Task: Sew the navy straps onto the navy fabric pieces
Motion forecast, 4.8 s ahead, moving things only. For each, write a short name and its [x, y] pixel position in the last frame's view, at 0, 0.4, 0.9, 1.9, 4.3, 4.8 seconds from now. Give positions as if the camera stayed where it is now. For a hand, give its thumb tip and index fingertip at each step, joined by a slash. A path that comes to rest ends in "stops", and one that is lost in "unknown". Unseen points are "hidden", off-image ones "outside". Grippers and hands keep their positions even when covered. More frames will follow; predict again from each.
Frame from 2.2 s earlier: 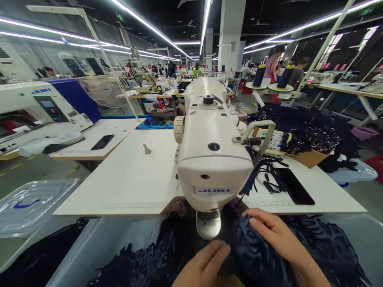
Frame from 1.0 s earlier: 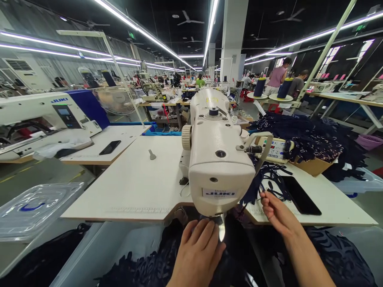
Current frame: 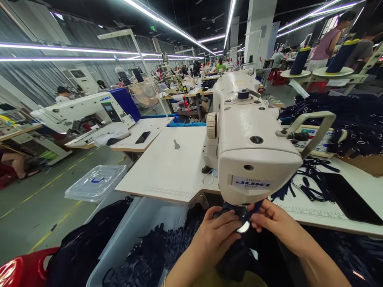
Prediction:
navy patterned fabric piece: [239, 247] [238, 252] [239, 249] [238, 249] [250, 241] [253, 239]
left hand: [239, 233]/[244, 225] [238, 234]/[242, 224] [243, 235]/[246, 225] [244, 237]/[247, 223] [250, 237]/[243, 215] [252, 233]/[245, 210]
right hand: [250, 211]/[249, 210] [247, 208]/[250, 211] [245, 207]/[243, 205] [245, 207]/[247, 211] [237, 196]/[237, 198] [238, 197]/[240, 202]

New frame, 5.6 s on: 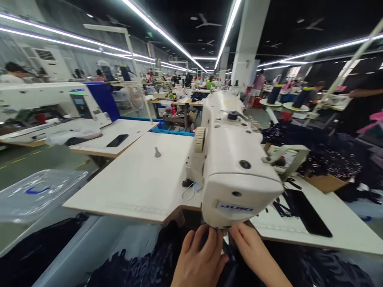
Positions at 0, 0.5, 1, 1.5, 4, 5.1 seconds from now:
navy patterned fabric piece: [229, 261] [231, 268] [231, 286] [219, 275] [238, 270] [219, 241]
navy strap: [226, 236] [231, 247] outside hidden hidden hidden
left hand: [228, 254]/[224, 233] [226, 252]/[229, 236] outside [211, 259]/[218, 243] [211, 269]/[211, 247] [196, 247]/[209, 230]
right hand: [230, 224]/[228, 236] [231, 251]/[229, 258] [241, 286]/outside [228, 244]/[219, 237] [265, 266]/[282, 278] [226, 228]/[232, 232]

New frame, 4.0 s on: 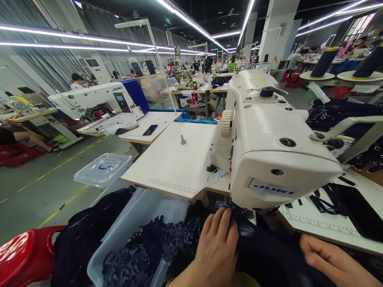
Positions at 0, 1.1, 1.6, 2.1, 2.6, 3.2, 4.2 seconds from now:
navy patterned fabric piece: [263, 247] [243, 220] [248, 221] [248, 219] [249, 219] [247, 219] [252, 254]
left hand: [236, 241]/[236, 223] [221, 221]/[233, 209] [237, 229]/[246, 220] [234, 230]/[245, 220] [235, 229]/[245, 218] [233, 230]/[242, 219] [245, 268]/[249, 247]
right hand: [294, 251]/[314, 266] [251, 210]/[257, 215] [256, 213]/[250, 213] [254, 210]/[253, 219] [254, 211]/[252, 220] [254, 213]/[251, 220] [253, 241]/[258, 246]

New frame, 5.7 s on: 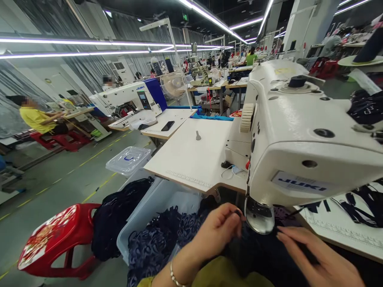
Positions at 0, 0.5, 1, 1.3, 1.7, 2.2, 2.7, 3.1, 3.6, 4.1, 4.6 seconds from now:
navy patterned fabric piece: [257, 247] [266, 253] [272, 258] [274, 260] [273, 259] [270, 255] [258, 253] [261, 252] [263, 257] [264, 255] [270, 262]
navy strap: hidden hidden hidden hidden hidden hidden [263, 241] [280, 238] [274, 237] [281, 247] [295, 268]
left hand: [238, 214]/[239, 220] [258, 237]/[262, 238] [265, 236]/[264, 236] [271, 238]/[268, 242] [269, 247]/[269, 249] [265, 253]/[267, 242] [263, 255]/[263, 259] [261, 252]/[262, 255] [263, 255]/[264, 254] [260, 250]/[262, 252] [268, 258]/[266, 257]

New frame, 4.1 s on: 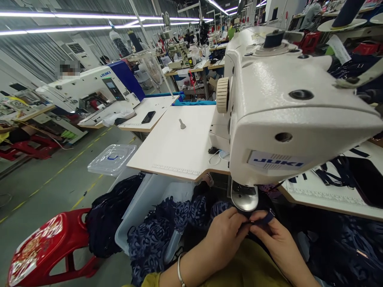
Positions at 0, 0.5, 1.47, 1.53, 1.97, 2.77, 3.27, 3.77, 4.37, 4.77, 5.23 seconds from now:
navy patterned fabric piece: [250, 230] [254, 235] [253, 211] [253, 210] [256, 212] [258, 214] [256, 214] [258, 216] [260, 215] stops
navy strap: [264, 220] [276, 237] [264, 192] [259, 191] hidden hidden [256, 191] [257, 190] hidden hidden hidden
left hand: [247, 226]/[249, 226] [253, 233]/[251, 231] [251, 209]/[254, 200] [253, 215]/[255, 203] [248, 211]/[253, 203] [253, 207]/[250, 192] [246, 214]/[258, 205] [244, 213]/[256, 205] [250, 208]/[251, 191] stops
right hand: [251, 224]/[251, 221] [258, 231]/[262, 237] [251, 192]/[253, 190] [250, 191]/[253, 186] [255, 181]/[251, 176] [259, 172]/[247, 181] [256, 194]/[259, 199] [255, 193]/[258, 199] [253, 177]/[247, 179] [252, 176]/[249, 179] [252, 176]/[251, 180]

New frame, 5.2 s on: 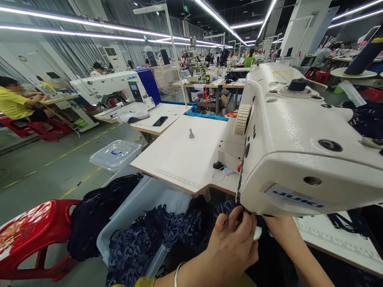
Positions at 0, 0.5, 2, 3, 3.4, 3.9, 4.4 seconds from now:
navy patterned fabric piece: hidden hidden [348, 282] [265, 259] [254, 271] [257, 251] [262, 247]
right hand: [258, 201]/[255, 205] [261, 199]/[256, 209] [287, 255]/[283, 254] [275, 261]/[273, 260] [255, 268]/[249, 273] [263, 245]/[260, 245] [268, 218]/[267, 216]

